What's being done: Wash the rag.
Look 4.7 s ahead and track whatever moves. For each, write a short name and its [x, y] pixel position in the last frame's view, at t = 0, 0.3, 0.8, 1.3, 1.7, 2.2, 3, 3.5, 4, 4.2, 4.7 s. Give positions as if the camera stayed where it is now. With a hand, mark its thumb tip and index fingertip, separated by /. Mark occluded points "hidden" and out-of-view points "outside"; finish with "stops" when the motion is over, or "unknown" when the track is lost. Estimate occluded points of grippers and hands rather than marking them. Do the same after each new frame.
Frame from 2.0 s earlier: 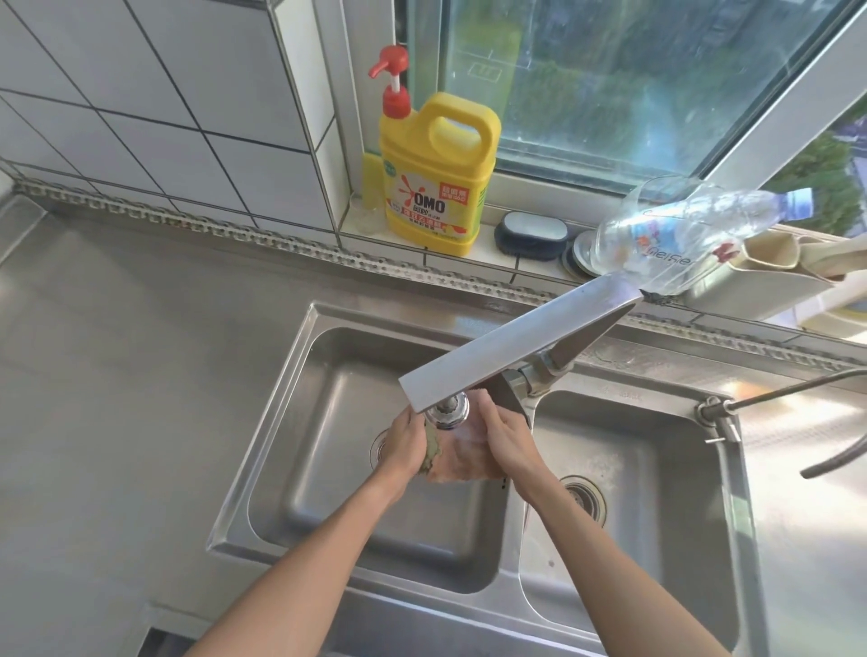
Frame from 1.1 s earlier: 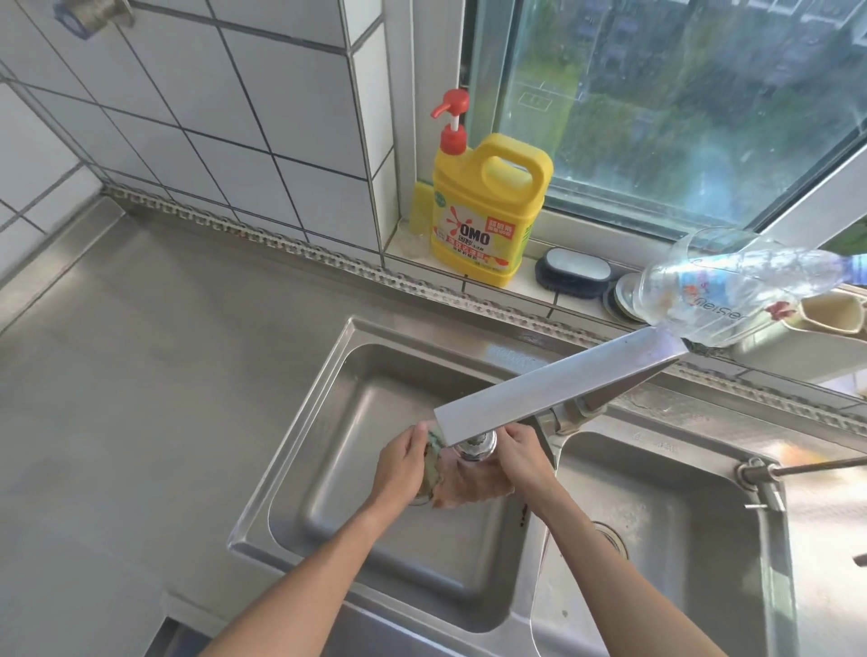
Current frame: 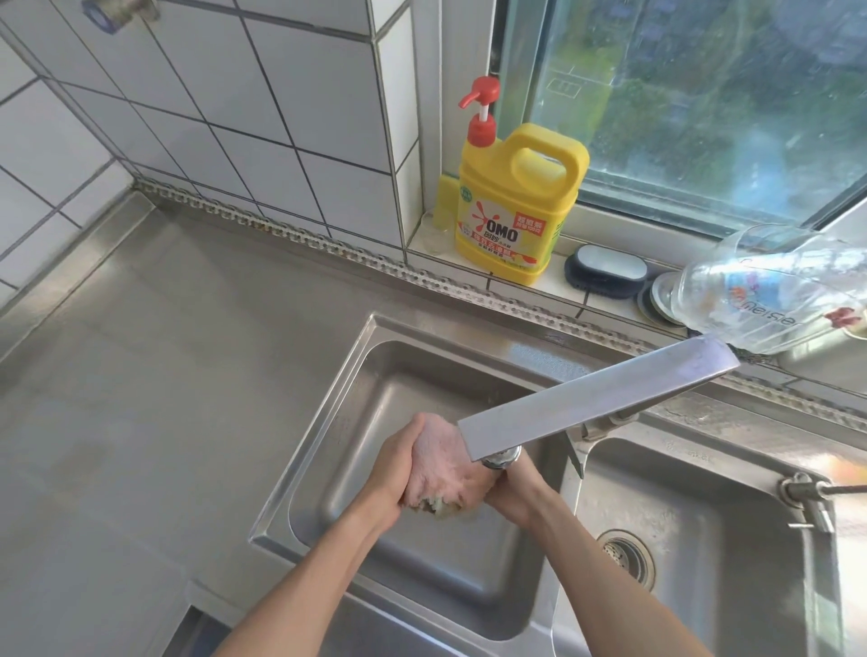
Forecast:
pink and green rag: [444, 470] [459, 471] [492, 495] [503, 491] [486, 495] [477, 501] [477, 490] [503, 495] [484, 488] [489, 483] [487, 491]
left hand: [424, 418]/[447, 432] [435, 417]/[439, 434] [485, 429]/[496, 457] [497, 455]/[505, 471] [482, 458]/[487, 475] [463, 443]/[480, 445] [468, 439]/[479, 452] [500, 453]/[503, 467] [489, 441]/[488, 464] [487, 468]/[489, 457] [479, 448]/[477, 464]
right hand: [476, 433]/[453, 438] [491, 428]/[478, 430] [484, 431]/[497, 444] [491, 427]/[497, 436] [486, 459]/[484, 463] [486, 464]/[476, 467] [477, 450]/[476, 465] [500, 438]/[506, 448] [486, 452]/[484, 468] [482, 438]/[494, 438] [501, 434]/[500, 452]

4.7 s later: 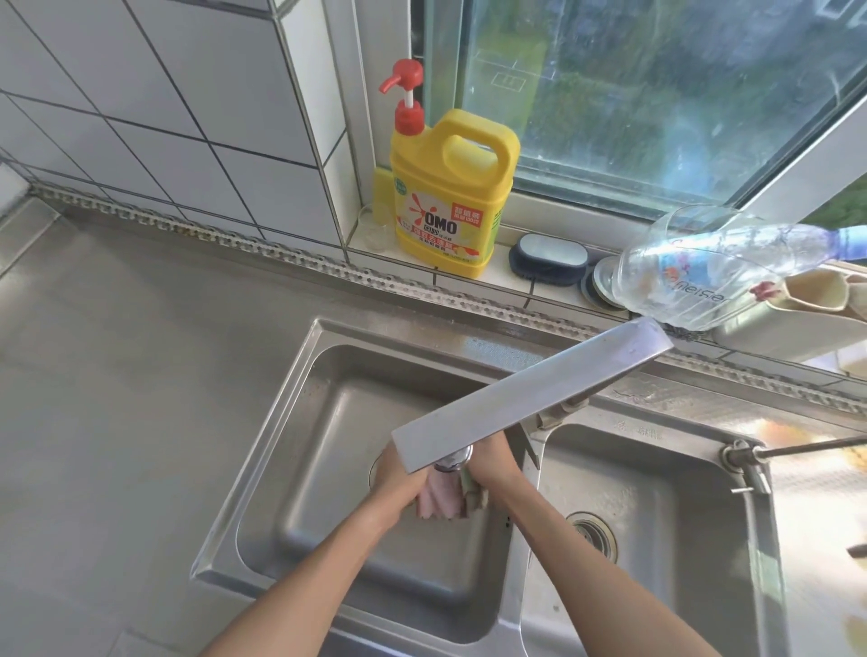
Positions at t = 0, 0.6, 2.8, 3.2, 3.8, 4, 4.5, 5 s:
pink and green rag: [446, 492] [406, 489] hidden [449, 497] [454, 494] [451, 493] [439, 495] [454, 486]
left hand: [435, 449]/[435, 465] [437, 460]/[433, 443] unknown
right hand: [457, 432]/[457, 451] [437, 445]/[426, 453] unknown

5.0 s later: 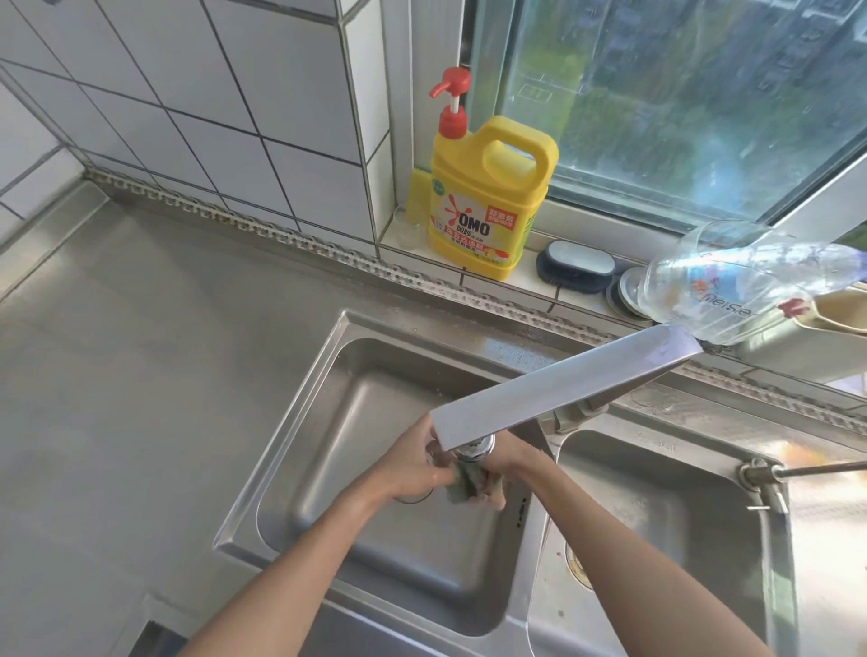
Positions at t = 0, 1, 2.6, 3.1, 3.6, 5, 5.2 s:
pink and green rag: [471, 480] [452, 481] hidden hidden [470, 478] hidden hidden
left hand: [444, 482]/[453, 449] [437, 428]/[438, 442] unknown
right hand: [446, 449]/[454, 463] [483, 429]/[482, 436] unknown

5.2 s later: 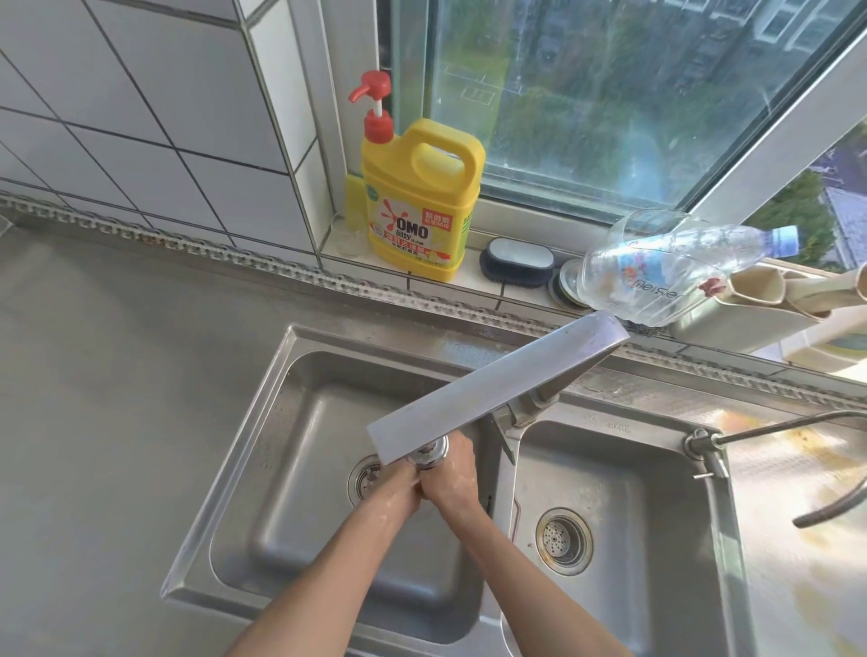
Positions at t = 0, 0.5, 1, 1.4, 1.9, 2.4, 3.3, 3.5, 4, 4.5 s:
pink and green rag: hidden [418, 492] [405, 495] [384, 500] [365, 523] [349, 523] [331, 487] [334, 491] [347, 494] [330, 504]
metal faucet lever handle: [505, 443] [505, 443] [501, 409] [505, 418] [507, 433] stops
left hand: [413, 457]/[420, 449] [421, 439]/[424, 443] [397, 450]/[414, 458] [375, 452]/[391, 464] [339, 477]/[344, 482] [325, 465]/[342, 470] [339, 420]/[347, 438] [341, 445]/[350, 458] [357, 420]/[359, 454] [282, 417]/[331, 440]
right hand: [417, 447]/[417, 454] [425, 445]/[422, 450] [497, 440]/[487, 421] [523, 433]/[516, 431] [399, 478]/[357, 504] [313, 522]/[319, 534] [332, 520]/[328, 516] [348, 514]/[345, 501] [351, 513]/[366, 481] [318, 476]/[292, 528]

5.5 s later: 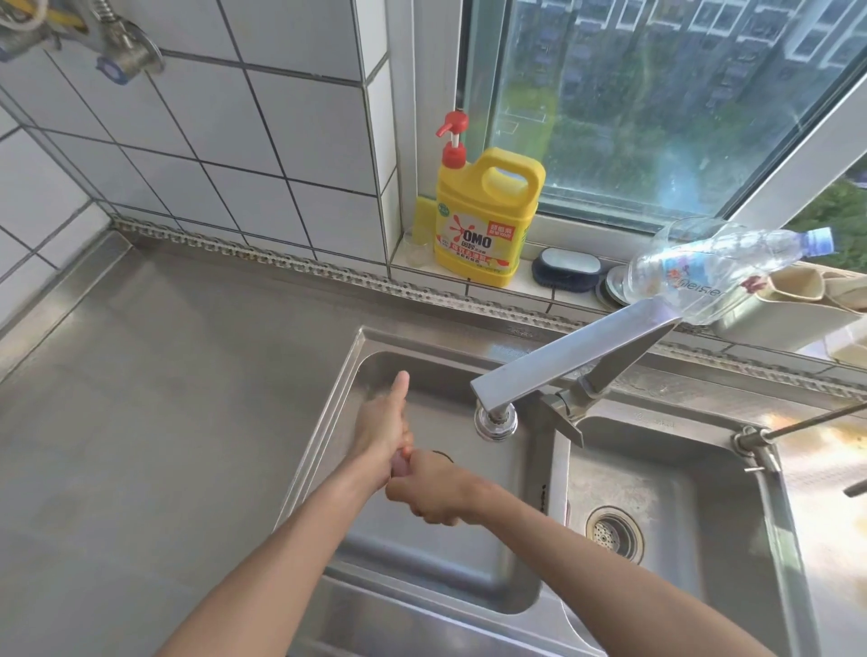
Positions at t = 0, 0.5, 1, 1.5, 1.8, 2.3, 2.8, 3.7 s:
pink and green rag: [401, 462] [403, 465] [406, 469] [408, 468] [400, 476] [386, 453] [373, 464] [566, 360]
left hand: [407, 374]/[397, 411] [401, 416]/[403, 439] [407, 396]/[407, 415] [396, 435]/[399, 446] [370, 456]/[381, 448] [403, 471]/[393, 464] [333, 428]/[333, 459] [506, 261]/[500, 249]
right hand: [399, 492]/[411, 488] [422, 493]/[416, 491] [389, 482]/[412, 488] [437, 455]/[432, 498] [433, 455]/[430, 508] [412, 442]/[376, 475] [431, 471]/[428, 483] [684, 396]/[656, 412]

